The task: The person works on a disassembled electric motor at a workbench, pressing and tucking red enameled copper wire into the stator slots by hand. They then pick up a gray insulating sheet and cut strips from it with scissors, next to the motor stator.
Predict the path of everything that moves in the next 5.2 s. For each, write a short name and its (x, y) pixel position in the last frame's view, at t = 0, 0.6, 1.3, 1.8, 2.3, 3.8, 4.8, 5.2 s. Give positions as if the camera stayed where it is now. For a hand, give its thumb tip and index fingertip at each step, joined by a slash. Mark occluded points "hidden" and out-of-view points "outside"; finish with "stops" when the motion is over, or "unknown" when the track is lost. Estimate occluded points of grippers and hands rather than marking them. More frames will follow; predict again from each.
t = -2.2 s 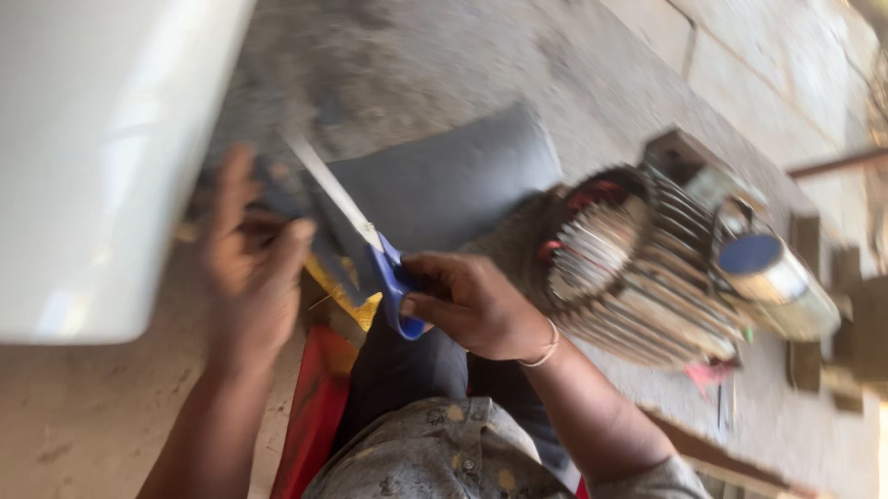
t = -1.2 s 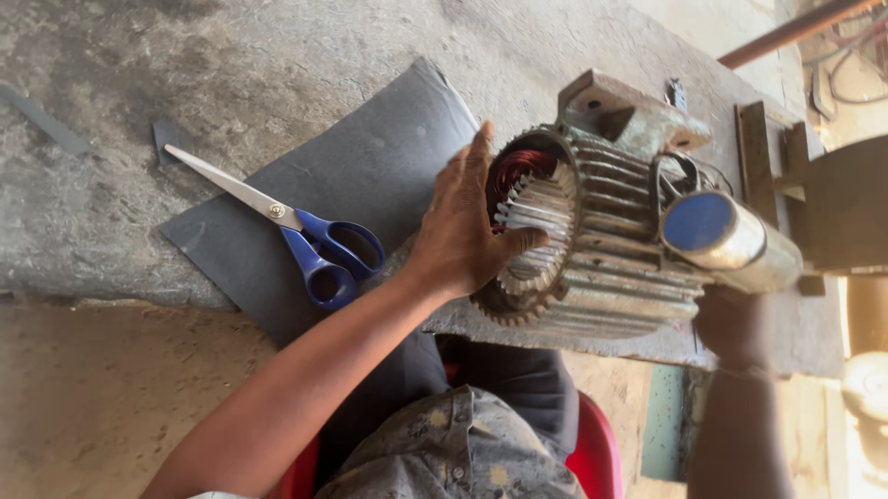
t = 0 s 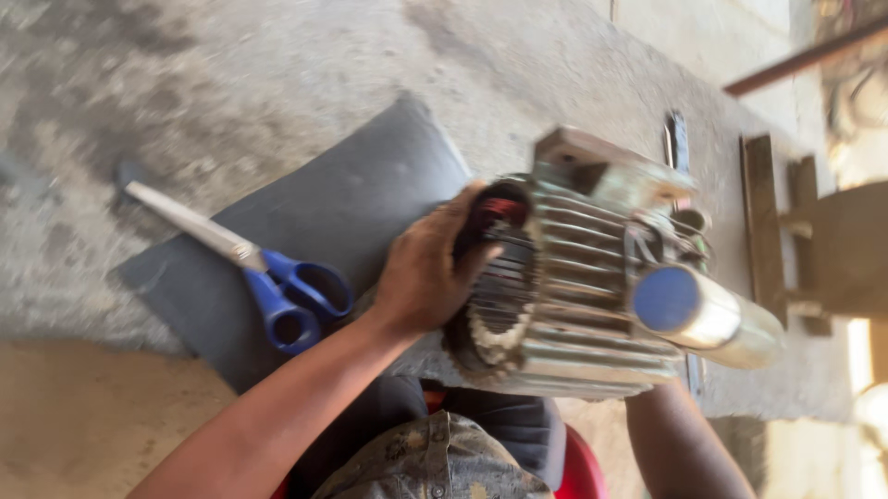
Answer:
blue-handled scissors: (253, 259) (253, 259) (253, 259) (253, 259) (253, 259) (339, 407) (311, 312) (296, 264)
electric motor stator housing with capacitor: (583, 277) (450, 268) (444, 261) (482, 263) (573, 272) stops
narrow gray insulation strip: hidden hidden hidden (597, 288) (452, 465) (262, 366) outside (287, 431)
left hand: (493, 247)/(477, 182) (407, 273)/(396, 218) (385, 287)/(372, 239) (425, 281)/(403, 233) (448, 498)/(447, 472) (251, 370)/(251, 363) (199, 459)/(198, 447) (283, 456)/(276, 421)
right hand: (585, 271)/(595, 247) (521, 289)/(529, 271) (521, 284)/(528, 264) (628, 323)/(635, 310) (463, 482)/(464, 469) (365, 483)/(342, 428) (359, 377)/(355, 354) (296, 444)/(286, 411)

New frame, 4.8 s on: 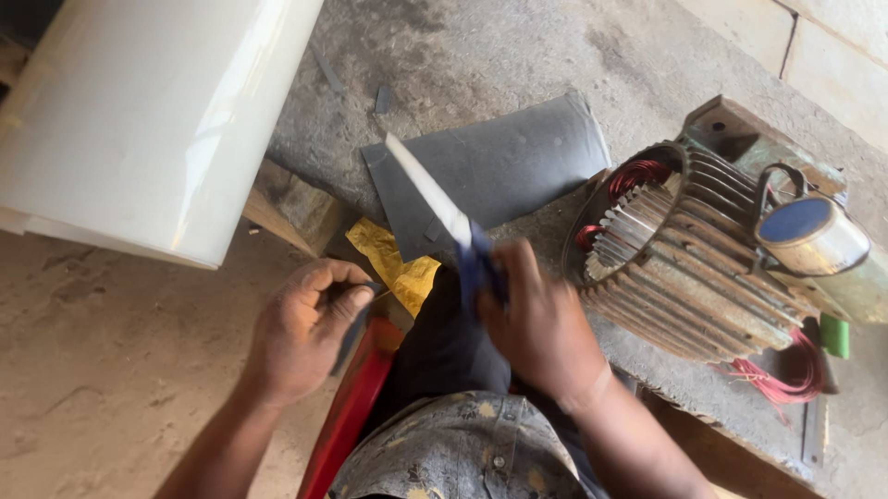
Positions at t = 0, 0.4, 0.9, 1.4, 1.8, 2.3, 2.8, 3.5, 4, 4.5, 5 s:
blue-handled scissors: (462, 233) (491, 113) stops
gray insulating sheet: (486, 173) (486, 173) (486, 173) (486, 173) (486, 173) (488, 174) outside (470, 178) (462, 186) (469, 196) (452, 187)
narrow gray insulation strip: (352, 333) (438, 287) (462, 321) (483, 299) (493, 358) (542, 391) (497, 324) (376, 259) (386, 277) (382, 285) (368, 285)
left hand: (368, 295)/(366, 292) (429, 305)/(429, 283) (450, 332)/(454, 312) (448, 300)/(440, 237) (510, 156)/(535, 102) (556, 105)/(567, 99) outside (373, 269)/(390, 268) (376, 262)/(388, 266) (377, 268)/(381, 262) (365, 269)/(369, 265)
right hand: (486, 288)/(489, 269) (445, 293)/(444, 270) (456, 336)/(462, 307) (478, 323)/(491, 299) (493, 376)/(502, 353) (538, 405)/(548, 383) (500, 350)/(504, 336) (393, 260)/(390, 246) (439, 315)/(425, 312) (429, 313)/(419, 317) (420, 328)/(410, 313)

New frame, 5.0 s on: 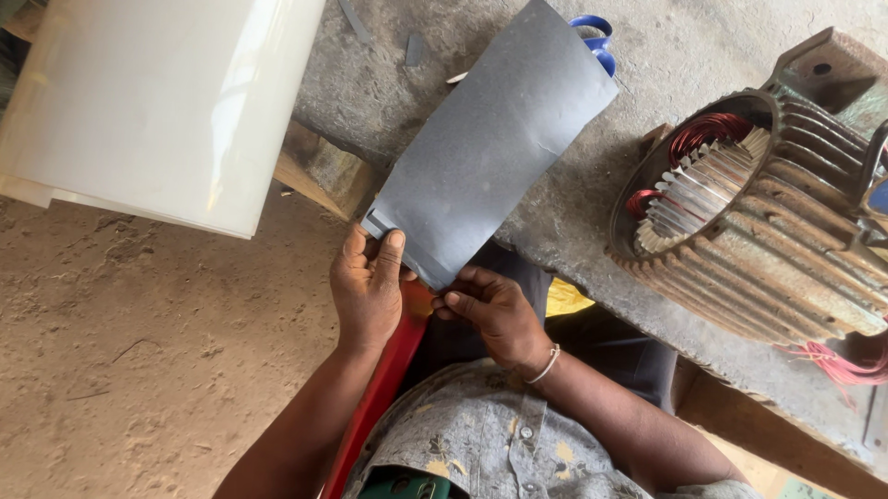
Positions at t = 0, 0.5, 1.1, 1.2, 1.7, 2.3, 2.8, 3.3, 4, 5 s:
blue-handled scissors: (534, 58) (534, 58) (534, 58) (534, 58) (534, 58) (535, 59) (544, 106) (520, 314) (491, 298) (496, 302)
gray insulating sheet: (488, 146) (485, 152) (434, 142) (433, 141) (436, 142) (408, 144) (392, 145) (395, 158) (411, 199) (410, 204)
narrow gray insulation strip: (400, 251) (404, 260) (424, 277) (424, 277) (438, 272) (419, 277) (407, 277) (421, 281) (438, 330) (440, 334)
left hand: (396, 234)/(401, 230) (396, 243)/(397, 247) (406, 271)/(398, 264) (408, 271)/(400, 264) (429, 265)/(418, 241) (409, 268)/(393, 237) (396, 269)/(382, 241) (404, 276)/(390, 247) (417, 325)/(397, 281) (419, 328)/(403, 292)
right hand: (453, 294)/(442, 279) (452, 285)/(444, 285) (477, 274)/(469, 267) (478, 275)/(469, 268) (489, 274)/(482, 264) (557, 63)/outside (564, 149)/(568, 116) (547, 358)/(497, 349) (505, 333)/(485, 341) (511, 335)/(488, 342)

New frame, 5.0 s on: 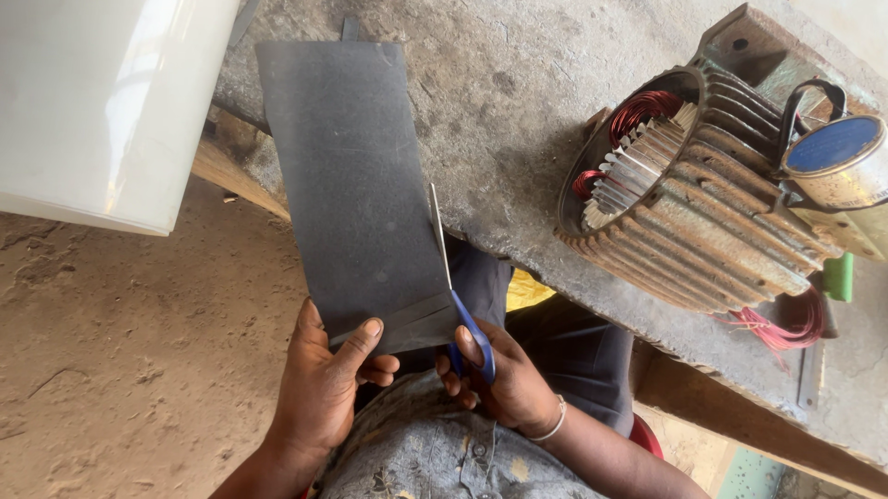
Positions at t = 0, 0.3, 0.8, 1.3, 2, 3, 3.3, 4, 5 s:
blue-handled scissors: (452, 294) (457, 291) (454, 294) (460, 297) (489, 305) (504, 295) (484, 294) (482, 285) (491, 282)
gray insulating sheet: (357, 194) (363, 197) (357, 199) (398, 178) (440, 189) (430, 149) (390, 156) (404, 189) (422, 234)
narrow gray insulation strip: (395, 328) (398, 328) (395, 326) (359, 280) hidden hidden hidden hidden hidden
left hand: (372, 323)/(354, 288) (374, 328)/(356, 288) (370, 329)/(347, 286) (346, 263)/(343, 261) (378, 51)/(339, 2) (393, 214)/(373, 159) (364, 234)/(321, 181) (371, 256)/(338, 201) (388, 236)/(378, 198)
right hand: (468, 324)/(446, 335) (474, 325)/(445, 333) (469, 330)/(442, 340) (485, 332)/(451, 347) (517, 345)/(479, 356) (525, 334)/(484, 332) (495, 336)/(462, 312) (484, 338)/(462, 303) (494, 341)/(474, 305)

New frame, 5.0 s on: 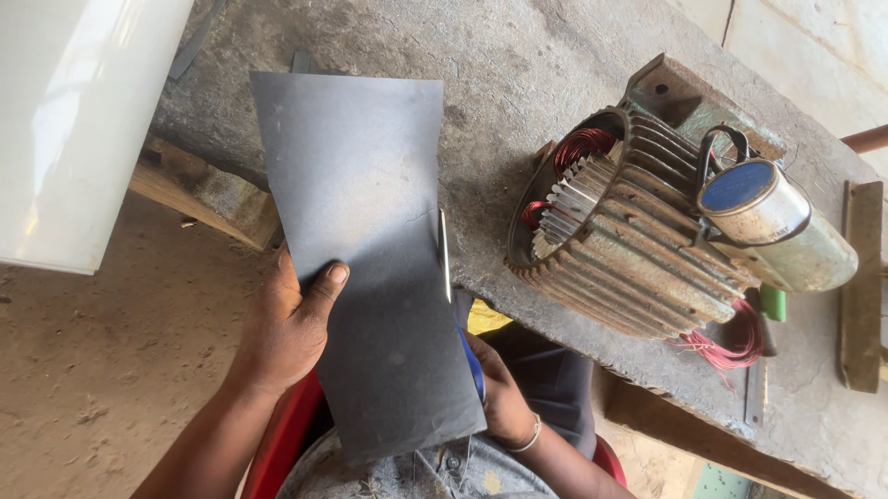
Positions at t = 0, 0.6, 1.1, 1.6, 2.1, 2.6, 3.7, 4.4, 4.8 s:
blue-handled scissors: (452, 308) (453, 297) (456, 287) (458, 269) (406, 256) (420, 275) (483, 256) (486, 271) (480, 271)
gray insulating sheet: (377, 263) (378, 295) (386, 311) (387, 318) (338, 345) (212, 262) (389, 192) (392, 165) (383, 211)
narrow gray insulation strip: hidden (331, 103) (331, 103) (331, 103) (331, 103) (331, 103) hidden (361, 298) (369, 281)
left hand: (341, 268)/(332, 229) (350, 290)/(347, 254) (352, 309)/(346, 271) (355, 318)/(353, 274) (302, 343)/(314, 306) (232, 290)/(254, 265) (312, 226)/(314, 158) (314, 302)/(321, 278) (322, 288)/(313, 281)
right hand: (454, 368)/(435, 331) (450, 364)/(430, 322) (452, 347)/(433, 309) (458, 329)/(433, 297) (406, 308)/(382, 276) (410, 341)/(388, 311) (429, 307)/(430, 273) (420, 308)/(443, 285) (420, 314)/(445, 297)

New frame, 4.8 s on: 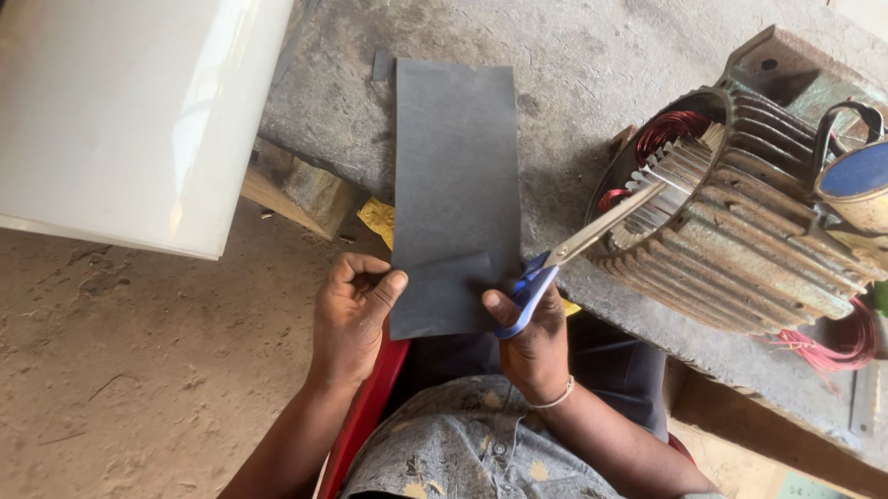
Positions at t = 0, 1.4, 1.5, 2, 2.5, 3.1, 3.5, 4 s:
blue-handled scissors: (552, 261) (550, 253) (542, 246) (515, 320) (502, 309) stops
gray insulating sheet: (455, 201) (439, 209) (426, 207) (400, 157) (412, 157) stops
narrow gray insulation strip: (441, 269) (437, 295) (434, 292) (422, 224) (435, 220) stops
left hand: (400, 275)/(390, 268) (416, 300)/(419, 284) (422, 295)/(426, 281) (411, 229)/(406, 211) (423, 227)/(418, 214) stops
right hand: (491, 303)/(516, 286) (489, 297)/(513, 273) (484, 292)/(506, 266) (522, 367)/(494, 349) (510, 354)/(486, 344) (514, 355)/(487, 347) (513, 358)/(488, 351) (514, 358)/(491, 355)

